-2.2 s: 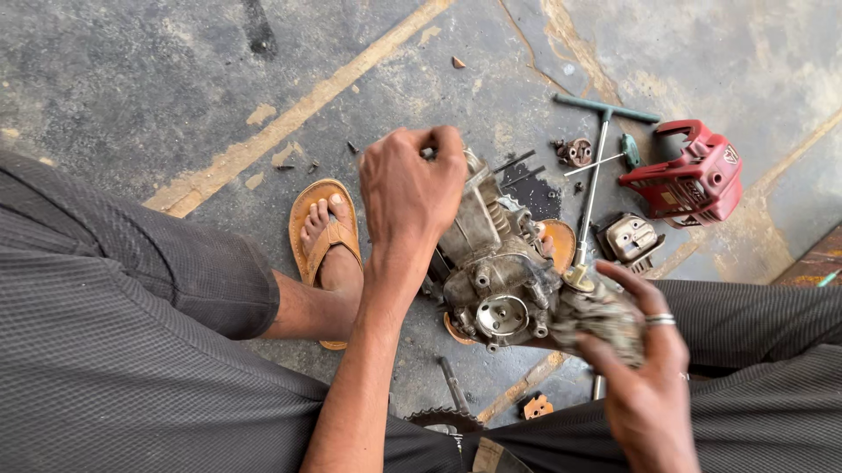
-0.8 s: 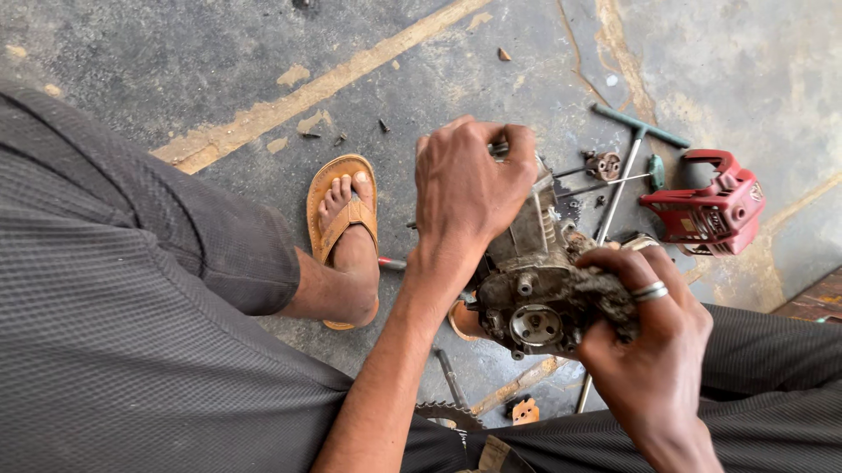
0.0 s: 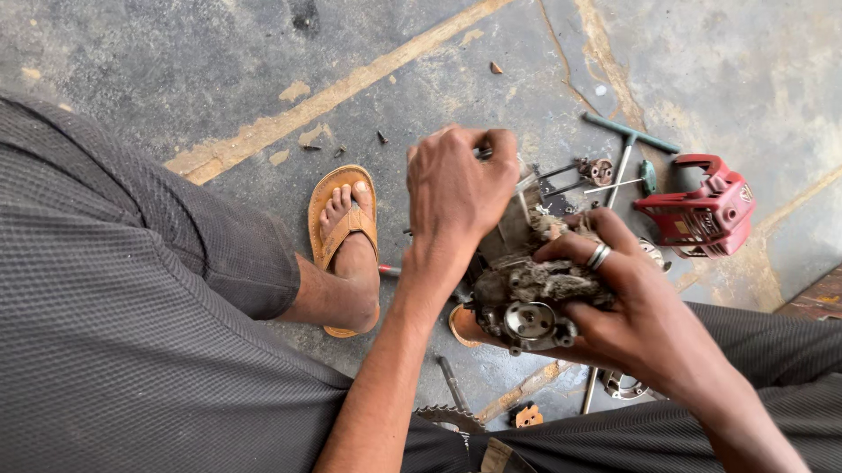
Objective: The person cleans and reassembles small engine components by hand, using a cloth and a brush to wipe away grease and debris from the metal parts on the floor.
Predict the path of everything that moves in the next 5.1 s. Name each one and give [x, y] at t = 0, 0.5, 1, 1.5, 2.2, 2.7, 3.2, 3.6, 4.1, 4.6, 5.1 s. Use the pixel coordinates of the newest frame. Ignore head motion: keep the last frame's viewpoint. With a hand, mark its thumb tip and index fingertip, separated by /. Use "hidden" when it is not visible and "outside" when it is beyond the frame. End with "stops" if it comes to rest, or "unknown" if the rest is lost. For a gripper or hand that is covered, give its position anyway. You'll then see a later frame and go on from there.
small metal engine block: [516, 263] [526, 264] [528, 261] [525, 266] [519, 265] [522, 262] [522, 263] [526, 252] [525, 256] [531, 253] [568, 251]
greasy grey rag: [559, 279] [579, 255] [660, 205] [574, 256] [587, 298] [672, 263] [595, 312] [606, 315] [678, 335] [728, 301] [676, 241]
left hand: [497, 134]/[501, 174] [491, 134]/[492, 176] [491, 133]/[489, 183] [496, 138]/[491, 181] [494, 135]/[492, 176] [493, 133]/[488, 180] [486, 130]/[484, 183] [486, 125]/[488, 180] [488, 126]/[487, 180] [498, 117]/[495, 169] [560, 153]/[504, 158]
right hand: [561, 301]/[541, 258] [571, 291]/[562, 190] [633, 246]/[639, 161] [578, 284]/[566, 200] [577, 351]/[556, 286] [665, 303]/[631, 230] [646, 368]/[557, 296] [594, 352]/[570, 294] [641, 332]/[641, 280] [679, 312]/[680, 278] [656, 247]/[660, 222]

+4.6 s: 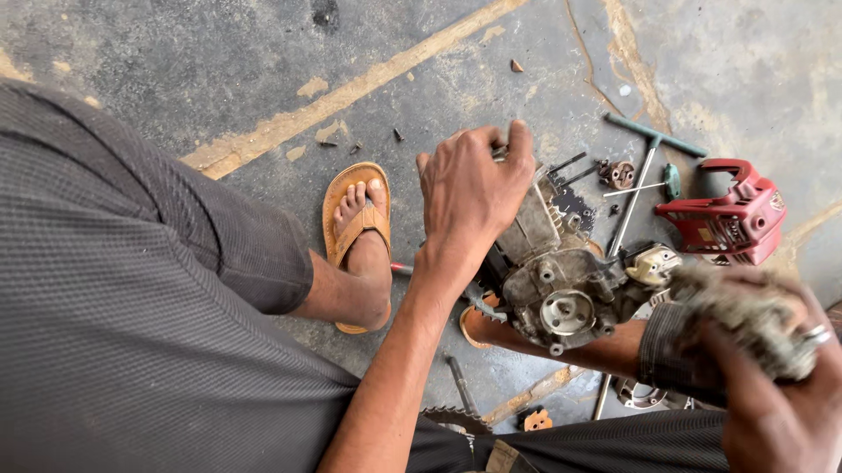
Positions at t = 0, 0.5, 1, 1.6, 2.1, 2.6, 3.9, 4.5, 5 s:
small metal engine block: [547, 263] [585, 262] [568, 242] [584, 247] [586, 239] [588, 238] [575, 253] [573, 258] [575, 261]
greasy grey rag: [747, 319] [681, 258] [578, 285] [777, 225] [652, 334] [633, 319] [713, 393] [533, 376] [561, 430]
left hand: [520, 126]/[513, 178] [583, 165]/[523, 167] [559, 160]/[528, 197] [556, 157]/[529, 199] [557, 166]/[537, 191] [568, 158]/[535, 183] [524, 161]/[516, 192] [538, 151]/[511, 155] [529, 158]/[506, 160]
right hand: [697, 328]/[698, 294] [674, 263]/[678, 237] [589, 327]/[607, 257] [674, 248]/[690, 208] [624, 352]/[608, 283] [598, 358]/[617, 279] [679, 382]/[708, 344] [549, 383]/[606, 327] [571, 394]/[613, 380]

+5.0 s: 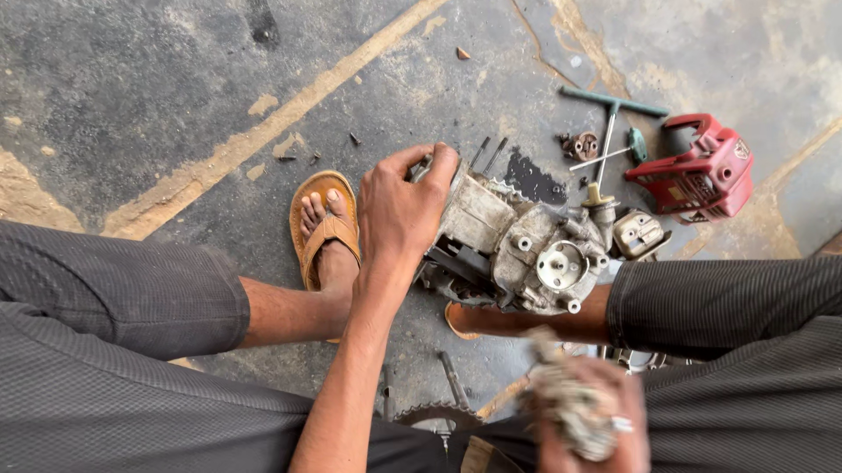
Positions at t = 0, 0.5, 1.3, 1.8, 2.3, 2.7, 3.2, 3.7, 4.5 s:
small metal engine block: [516, 239] [517, 241] [507, 255] [479, 254] [437, 252] [456, 247] [481, 241] [506, 235] [505, 238]
greasy grey rag: [572, 401] [524, 362] [679, 281] [572, 182] stops
left hand: [444, 149]/[434, 154] [441, 151]/[435, 170] [447, 143]/[431, 176] [455, 141]/[422, 150] [440, 161]/[429, 170] [447, 143]/[432, 157] [382, 150]/[367, 161] [498, 117]/[479, 123] [471, 123]/[442, 138]
right hand: [542, 368]/[579, 348] [524, 384]/[561, 312] [698, 291]/[718, 260] [744, 418]/[762, 397] [671, 389]/[668, 384] [589, 438]/[585, 432] [693, 327]/[689, 320] [560, 327]/[556, 318] [488, 342]/[481, 326]

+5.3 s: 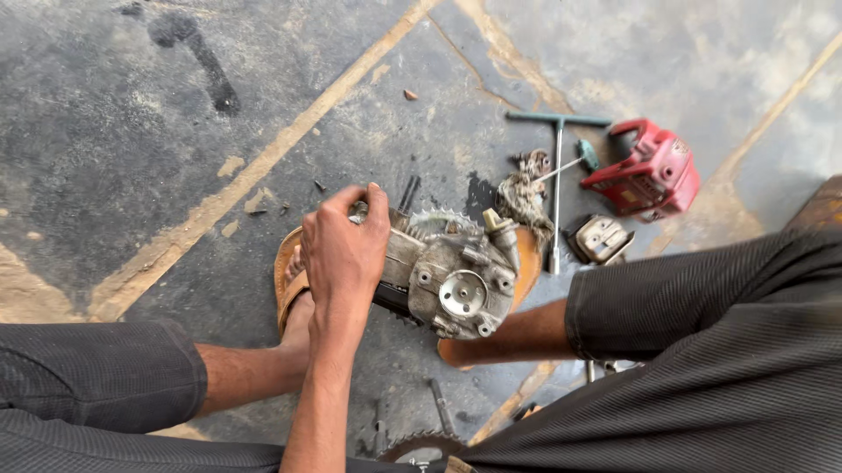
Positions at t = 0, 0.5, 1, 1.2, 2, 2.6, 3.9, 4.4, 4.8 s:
small metal engine block: [441, 269] [449, 267] [453, 270] [455, 271] [455, 273] [467, 272] [473, 270] stops
grey-handled paintbrush with red tip: hidden [660, 276] [601, 288] [574, 294] [637, 261] [552, 359] [540, 247] [560, 209] [564, 262]
left hand: [376, 191]/[376, 207] [371, 181]/[384, 213] [382, 184]/[393, 209] [384, 180]/[390, 205] [384, 185]/[395, 211] [392, 190]/[403, 220] [404, 184]/[408, 208] [404, 187]/[417, 221] [405, 184]/[416, 217]
right hand: [588, 311]/[578, 271] [605, 293]/[587, 263] [576, 300]/[522, 255] [553, 301]/[516, 253] [567, 255]/[549, 236] [544, 355]/[524, 307] [499, 244]/[461, 217] [525, 221]/[470, 239] [541, 284]/[476, 272]

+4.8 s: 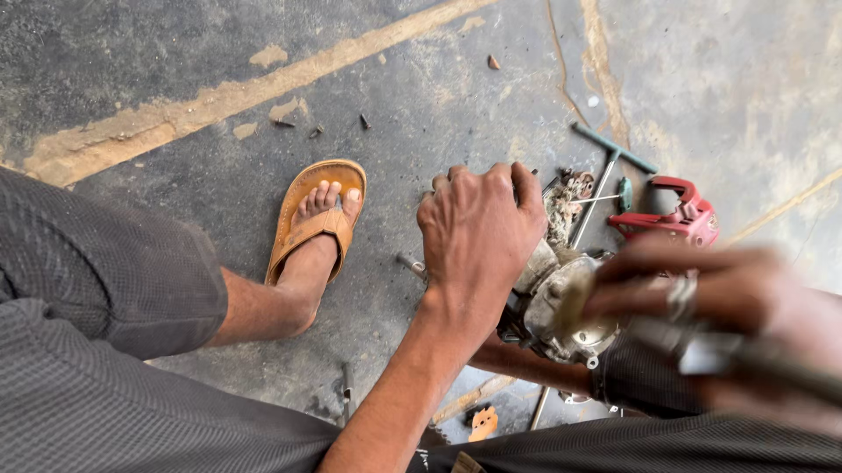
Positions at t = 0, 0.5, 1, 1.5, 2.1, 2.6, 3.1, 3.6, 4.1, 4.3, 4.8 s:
small metal engine block: [555, 300] [566, 294] [565, 290] [569, 292] [580, 292] [572, 295] [580, 286] [570, 282] [572, 277] [576, 278] [579, 273]
grey-handled paintbrush with red tip: [710, 352] [707, 405] [654, 385] [736, 359] [709, 392] [666, 403] [587, 405] [619, 403] [577, 391] [585, 390] [545, 390]
left hand: [522, 174]/[504, 211] [518, 169]/[499, 194] [520, 167]/[504, 209] [521, 168]/[505, 209] [530, 164]/[512, 213] [527, 168]/[509, 214] [531, 164]/[514, 209] [524, 162]/[511, 212] [520, 155]/[504, 204] [524, 161]/[512, 207] [524, 159]/[506, 189]
right hand: [653, 356]/[587, 315] [672, 392]/[634, 338] [640, 366]/[622, 312] [656, 362]/[641, 324] [672, 363]/[641, 308] [660, 383]/[611, 312] [572, 405]/[550, 340] [601, 387]/[605, 366] [560, 352]/[564, 305] [577, 357]/[579, 317] [542, 352]/[546, 291]

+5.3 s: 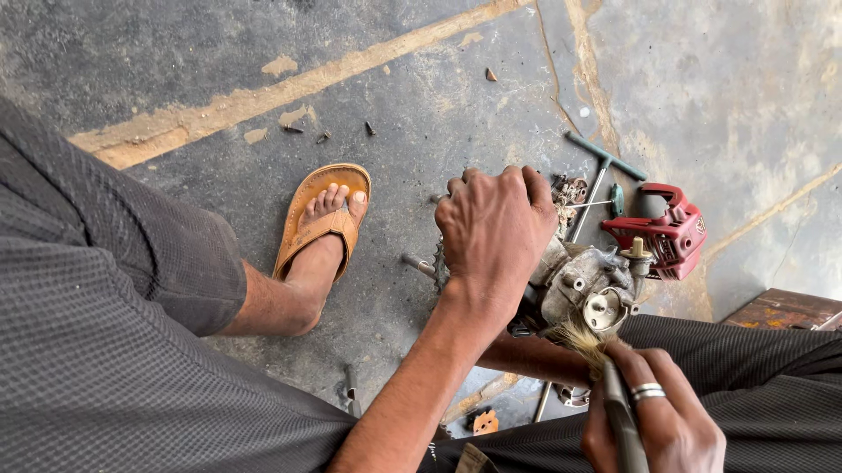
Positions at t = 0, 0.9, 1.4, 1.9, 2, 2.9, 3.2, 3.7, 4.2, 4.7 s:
small metal engine block: [581, 284] [571, 288] [566, 292] [568, 306] [575, 305] [565, 301] [564, 302] [567, 303] [556, 296] [558, 288]
grey-handled paintbrush with red tip: [616, 401] [669, 430] [727, 356] [718, 314] [727, 297] [736, 301] [745, 290] [751, 330] [744, 362] [740, 321]
right hand: [601, 375]/[606, 342] [645, 414]/[657, 384] [676, 331]/[669, 288] [675, 277]/[648, 251] [655, 271]/[657, 296] [674, 270]/[658, 240] [682, 282]/[659, 244] [676, 333]/[660, 301] [656, 347]/[645, 315] [653, 290]/[659, 258]

